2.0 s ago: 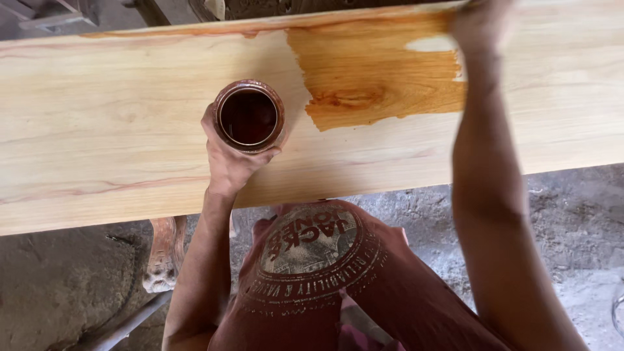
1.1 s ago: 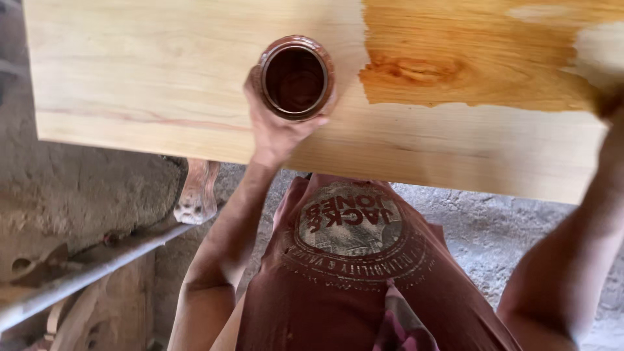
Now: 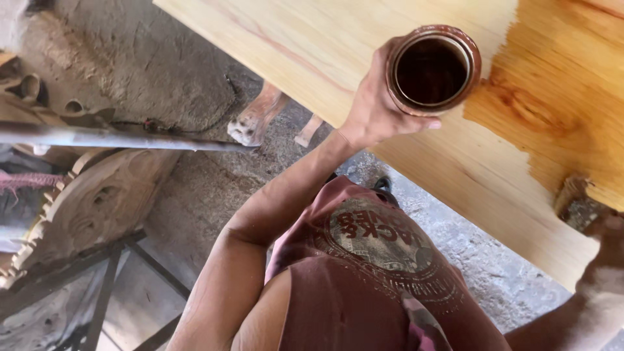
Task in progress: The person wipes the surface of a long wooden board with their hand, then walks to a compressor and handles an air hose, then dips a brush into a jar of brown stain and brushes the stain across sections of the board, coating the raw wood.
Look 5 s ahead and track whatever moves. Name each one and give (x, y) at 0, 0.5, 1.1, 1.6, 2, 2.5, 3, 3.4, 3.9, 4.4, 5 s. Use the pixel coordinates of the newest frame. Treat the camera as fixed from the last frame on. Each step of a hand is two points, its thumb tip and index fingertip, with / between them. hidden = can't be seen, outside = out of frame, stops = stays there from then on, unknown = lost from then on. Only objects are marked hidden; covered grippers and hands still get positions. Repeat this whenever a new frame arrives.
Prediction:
open jar of brown stain: (433, 72) (269, 72) (248, 38) (266, 10) outside outside outside outside outside outside outside
paintbrush with yellow handle: (595, 214) (525, 175) (223, 43) (301, 23) (324, 77) (318, 57) (254, 19) outside outside outside (219, 44)
left hand: (435, 126)/(398, 38) (293, 111)/(241, 48) (263, 70)/outside (277, 49)/outside (268, 37)/outside outside outside outside outside outside outside
right hand: (599, 239)/(589, 232) (530, 195)/(530, 188) (223, 48)/(218, 33) (294, 21)/(304, 20) (330, 77)/(331, 78) (333, 57)/(336, 61) (250, 18)/(255, 21) outside unknown

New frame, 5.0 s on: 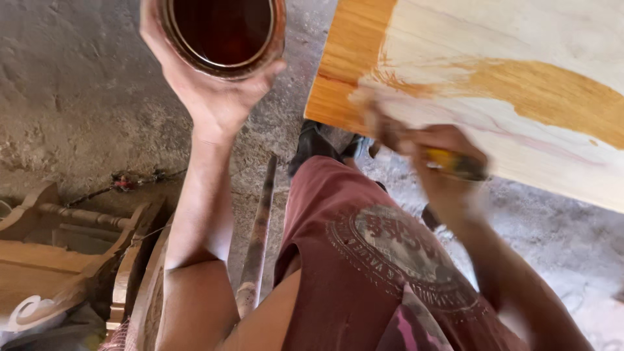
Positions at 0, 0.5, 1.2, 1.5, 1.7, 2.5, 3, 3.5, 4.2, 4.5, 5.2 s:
open jar of brown stain: (223, 26) outside outside outside outside outside (485, 5) (592, 35) outside outside outside
paintbrush with yellow handle: (424, 148) (376, 149) (588, 204) (618, 199) (453, 138) (544, 152) outside outside outside (600, 62) outside
left hand: (275, 76)/(159, 6) (245, 54)/outside (280, 43)/outside (290, 41)/outside (331, 34)/outside (324, 36)/outside (491, 103)/outside (559, 100)/outside (577, 70)/outside (507, 58)/outside (364, 61)/outside
right hand: (408, 153)/(412, 145) (369, 155)/(389, 150) (609, 213)/(588, 204) (612, 202)/(608, 212) (434, 138)/(447, 134) (536, 146)/(540, 147) outside outside outside (623, 61)/outside outside

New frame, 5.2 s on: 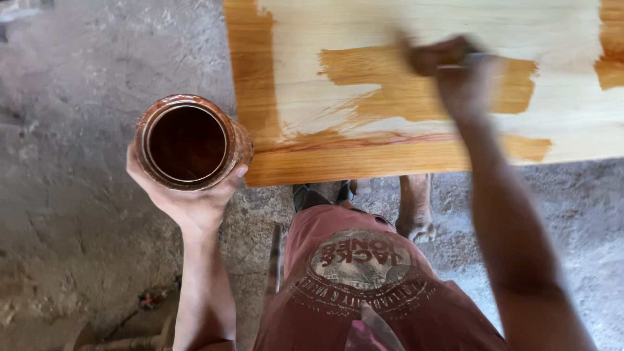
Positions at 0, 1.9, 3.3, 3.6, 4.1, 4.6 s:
open jar of brown stain: (190, 143) (164, 150) (163, 143) (168, 151) (199, 153) (253, 140)
paintbrush with yellow handle: (441, 59) outside outside outside (544, 13) (538, 43)
left hand: (244, 167)/(142, 142) (212, 167)/(123, 154) (216, 165)/(121, 144) (218, 172)/(124, 151) (248, 177)/(152, 144) (294, 173)/(207, 126)
right hand: (441, 61)/(431, 60) outside outside outside outside/(528, 15) (535, 27)/(543, 27)

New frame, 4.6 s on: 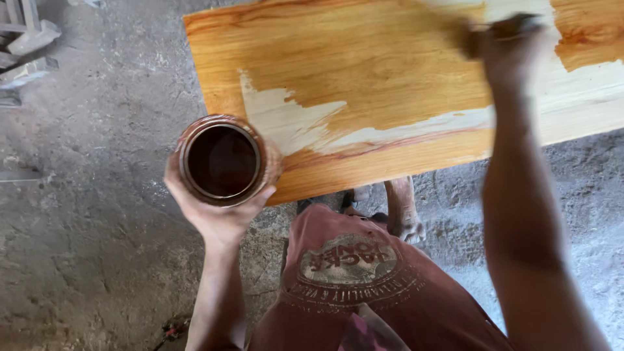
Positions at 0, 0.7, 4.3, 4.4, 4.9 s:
open jar of brown stain: (225, 161) (361, 140) (220, 183) (216, 179) (175, 175)
paintbrush with yellow handle: (495, 34) (392, 150) (451, 24) (377, 77) (352, 175)
left hand: (268, 186)/(182, 154) (374, 166)/(326, 114) (267, 203)/(177, 180) (265, 195)/(175, 172) (228, 193)/(135, 174)
right hand: (489, 20)/(497, 18) (360, 153)/(369, 143) outside/(435, 16) (388, 74)/(383, 78) (373, 174)/(369, 168)

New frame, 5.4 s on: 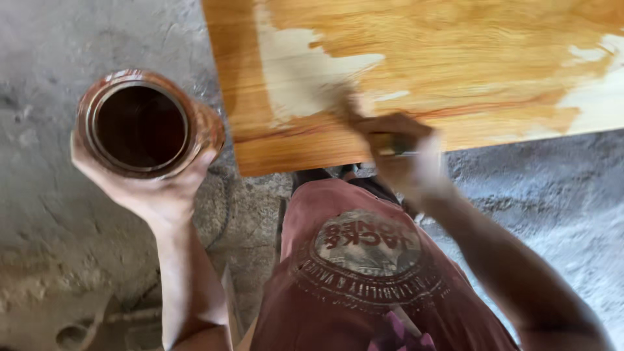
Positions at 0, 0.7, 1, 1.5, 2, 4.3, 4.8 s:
open jar of brown stain: (144, 125) (137, 150) (141, 159) (143, 155) (157, 152) (174, 130) (312, 159)
paintbrush with yellow handle: (375, 129) (264, 117) (442, 76) (483, 74) (415, 52) (407, 180) (598, 219)
left hand: (209, 145)/(86, 125) (208, 164)/(89, 160) (203, 175)/(102, 169) (207, 172)/(101, 166) (220, 171)/(112, 158) (234, 160)/(108, 139) (348, 177)/(277, 156)
right hand: (366, 132)/(361, 128) (266, 125)/(271, 123) (426, 69)/(428, 79) (462, 68)/(463, 80) (393, 44)/(399, 47) (421, 181)/(415, 178) (589, 213)/(590, 214)

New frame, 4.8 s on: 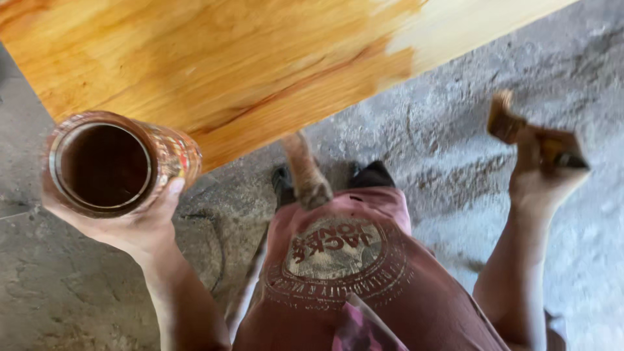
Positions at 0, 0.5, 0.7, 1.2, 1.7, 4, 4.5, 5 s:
open jar of brown stain: (115, 164) (256, 145) (281, 122) (361, 53) (383, 13) (269, 118) (292, 94) (303, 91)
paintbrush with yellow handle: (534, 138) (538, 82) (536, 49) (428, 40) outside outside outside outside
left hand: (184, 172)/(57, 170) (312, 166)/(211, 144) (333, 144)/(235, 112) (377, 86)/(317, 27) (403, 48)/outside (323, 130)/(227, 120) (347, 107)/(254, 95) (356, 107)/(261, 92)
right hand: (523, 135)/(524, 136) (529, 80)/(534, 78) (516, 44)/(527, 36) (406, 51)/(418, 31) outside outside outside outside

